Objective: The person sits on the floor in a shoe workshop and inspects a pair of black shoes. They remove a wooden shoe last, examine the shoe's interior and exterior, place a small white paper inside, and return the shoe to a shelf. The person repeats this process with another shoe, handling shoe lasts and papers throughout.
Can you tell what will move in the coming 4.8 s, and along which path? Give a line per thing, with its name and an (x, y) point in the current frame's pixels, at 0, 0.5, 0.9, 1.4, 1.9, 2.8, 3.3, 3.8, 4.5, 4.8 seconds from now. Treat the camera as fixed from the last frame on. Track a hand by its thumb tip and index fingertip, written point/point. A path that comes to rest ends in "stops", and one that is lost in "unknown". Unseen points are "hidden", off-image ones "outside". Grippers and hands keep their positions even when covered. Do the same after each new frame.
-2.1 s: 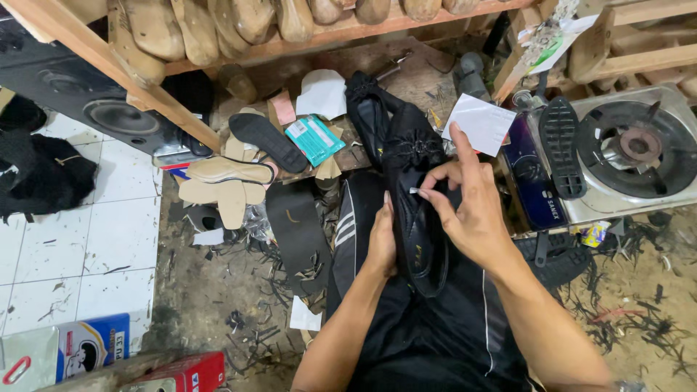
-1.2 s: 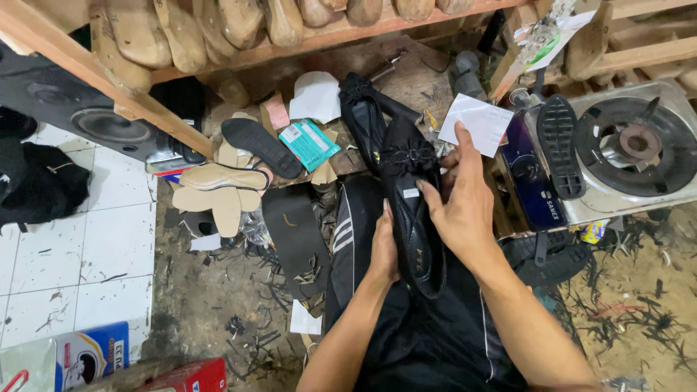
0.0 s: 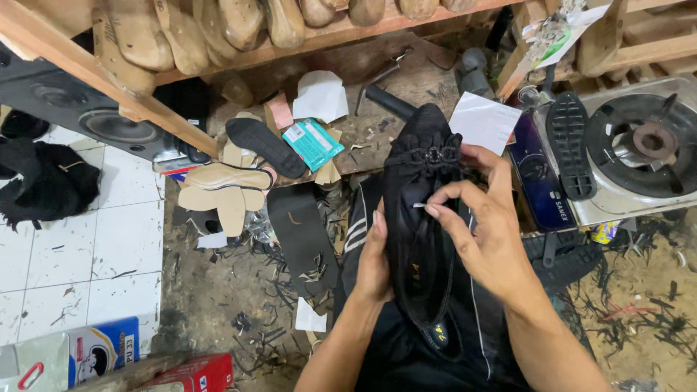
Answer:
black flat shoe with bow: (440, 335) (440, 335) (440, 335) (405, 318) (420, 228) outside outside hidden hidden hidden
black flat shoe with bow: (420, 216) (386, 365) (396, 354) (288, 317) (360, 274) hidden hidden outside hidden hidden
black flat shoe with bow: hidden hidden hidden hidden hidden hidden hidden hidden (479, 170) (463, 212)
small white sticker: hidden hidden hidden (397, 334) (413, 245) hidden hidden hidden hidden hidden
small white sticker: (419, 205) (389, 300) (387, 306) (288, 294) (355, 250) hidden hidden hidden hidden hidden
left hand: (375, 213)/(401, 183) (352, 303)/(381, 262) (356, 314)/(377, 275) (256, 309)/(309, 290) (323, 267)/(370, 242) (351, 276)/(333, 242) (361, 258)/(344, 224) (370, 257)/(355, 218) (535, 297)/(453, 174) (508, 327)/(445, 222)
right hand: (433, 213)/(437, 202) (403, 305)/(407, 294) (397, 308)/(420, 298) outside/(409, 387) (418, 369)/(426, 319) outside unknown

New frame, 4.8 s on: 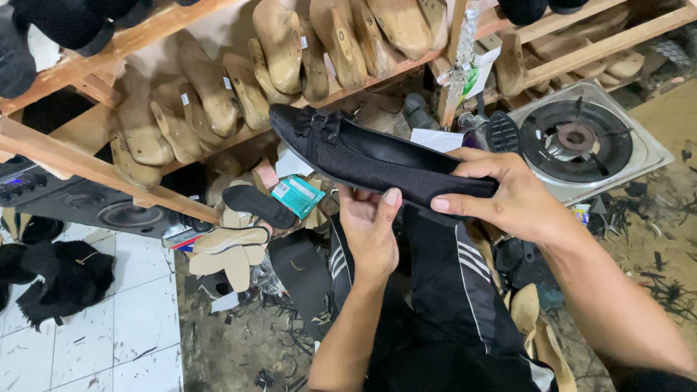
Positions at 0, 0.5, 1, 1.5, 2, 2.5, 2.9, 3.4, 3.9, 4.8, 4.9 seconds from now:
black flat shoe with bow: (381, 163) (379, 163) (392, 142) (397, 144) (397, 149) (409, 145) (414, 153) (410, 148) (408, 147) (416, 142) (414, 135)
left hand: (396, 195)/(364, 162) (389, 182)/(353, 150) (417, 197)/(387, 148) (419, 198)/(387, 152) (420, 194)/(384, 151) (426, 216)/(411, 158) (436, 215)/(410, 155) (431, 211)/(399, 145) (429, 205)/(392, 141) (450, 206)/(408, 134) (444, 202)/(402, 127)
right hand: (440, 211)/(443, 198) (427, 199)/(423, 195) (435, 189)/(431, 187) (437, 189)/(432, 192) (436, 185)/(417, 184) (434, 209)/(436, 202) (443, 213)/(444, 204) (446, 192)/(431, 186) (443, 181)/(421, 177) (453, 198)/(437, 189) (460, 189)/(439, 179)

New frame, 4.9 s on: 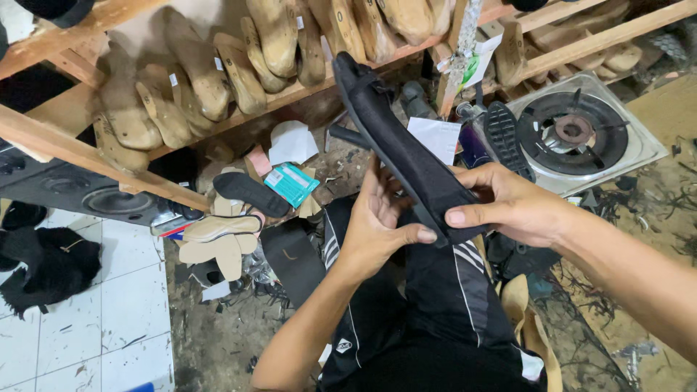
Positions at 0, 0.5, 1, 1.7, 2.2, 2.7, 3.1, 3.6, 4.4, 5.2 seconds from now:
black flat shoe with bow: (403, 150) (401, 156) (402, 156) (409, 174) (368, 169) (417, 194) (406, 230) (412, 232) (396, 121) (396, 125)
left hand: (433, 240)/(388, 144) (439, 258)/(380, 151) (424, 245)/(371, 154) (424, 229)/(392, 156) (381, 196)/(354, 169) (409, 262)/(408, 235) (410, 203)/(410, 202) (403, 196)/(408, 184) (410, 202)/(410, 187) (399, 195)/(403, 178)
right hand: (452, 223)/(429, 206) (449, 251)/(429, 227) (437, 227)/(424, 210) (426, 230)/(425, 230) (450, 169)/(445, 160) (451, 166)/(460, 127) (434, 173)/(424, 151) (426, 170)/(413, 150) (436, 218)/(429, 181) (431, 215)/(423, 179)

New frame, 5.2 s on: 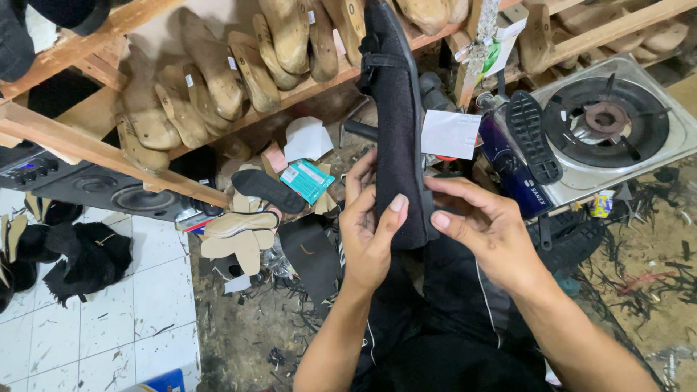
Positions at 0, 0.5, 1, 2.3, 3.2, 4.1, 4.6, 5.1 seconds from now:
black flat shoe with bow: (399, 128) (396, 135) (379, 179) (430, 297) (419, 186) outside outside outside
left hand: (401, 201)/(407, 183) (404, 195)/(409, 185) (365, 161)/(361, 130) (437, 259)/(459, 230) (402, 168)/(391, 139) (356, 196)/(339, 183) unknown
right hand: (437, 221)/(428, 183) (440, 205)/(426, 180) (430, 255)/(419, 222) (450, 253)/(434, 194) (439, 278)/(441, 250) outside unknown

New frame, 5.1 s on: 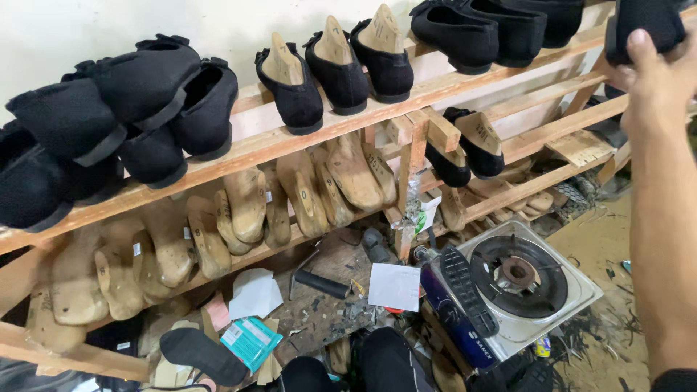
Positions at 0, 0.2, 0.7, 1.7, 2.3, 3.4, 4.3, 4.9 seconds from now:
black flat shoe with bow: (647, 27) (627, 105) (397, 351) outside outside (401, 380) outside outside
left hand: (309, 376)/(296, 361) (325, 374)/(314, 354) outside/(355, 350) outside outside/(379, 380) outside/(313, 366) outside/(382, 382) outside/(384, 372)
right hand: (631, 44)/(658, 22) (646, 182)/(649, 169) outside outside outside outside/(468, 382) outside outside

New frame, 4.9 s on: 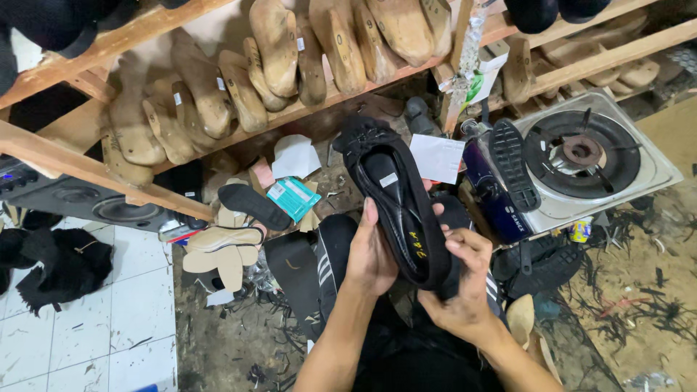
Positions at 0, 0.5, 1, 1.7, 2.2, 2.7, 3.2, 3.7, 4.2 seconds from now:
black flat shoe with bow: (397, 205) (477, 231) (465, 263) (461, 269) (428, 209) (365, 183) (364, 180) (362, 182) (373, 196)
left hand: (366, 202)/(411, 182) (457, 286)/(448, 239) (452, 261)/(453, 237) (451, 263)/(449, 241) (439, 245)/(424, 203) (298, 156)/(372, 125) (303, 162)/(374, 135) (298, 157)/(376, 128) (305, 152)/(372, 128)
right hand: (420, 274)/(460, 238) (472, 233)/(489, 203) (462, 244)/(476, 230) (454, 254)/(468, 237) (444, 246)/(491, 189) (402, 276)/(407, 261) (383, 267)/(379, 243) (384, 268)/(405, 225) (392, 274)/(413, 248)

